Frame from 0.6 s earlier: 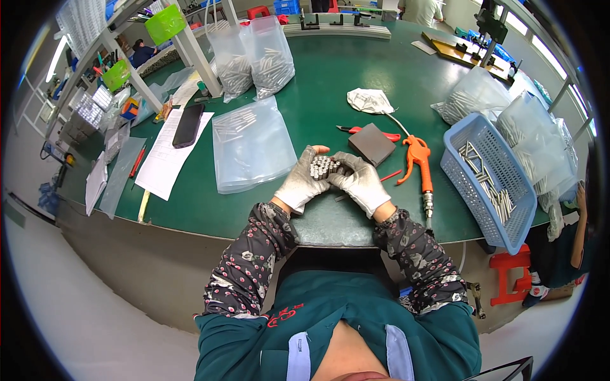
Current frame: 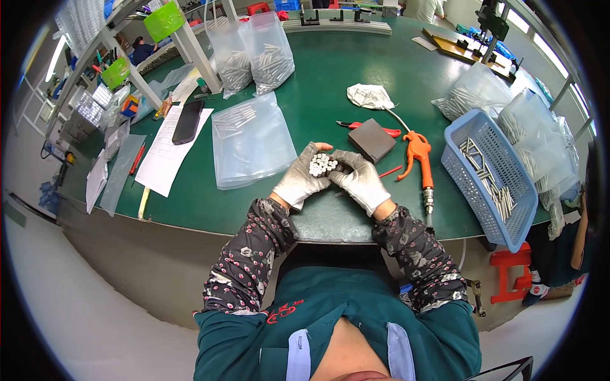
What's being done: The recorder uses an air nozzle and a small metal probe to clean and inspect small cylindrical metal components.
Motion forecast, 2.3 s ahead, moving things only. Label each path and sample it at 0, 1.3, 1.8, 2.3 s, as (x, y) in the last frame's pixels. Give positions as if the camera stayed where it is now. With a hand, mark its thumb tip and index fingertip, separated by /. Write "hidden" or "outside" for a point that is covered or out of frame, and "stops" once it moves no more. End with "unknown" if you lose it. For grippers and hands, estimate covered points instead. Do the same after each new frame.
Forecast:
single small metal rod: hidden hidden (347, 149) (391, 114)
right hand: (328, 175)/(330, 155) (331, 168)/(332, 157) (342, 153)/(343, 148) (387, 130)/(384, 128)

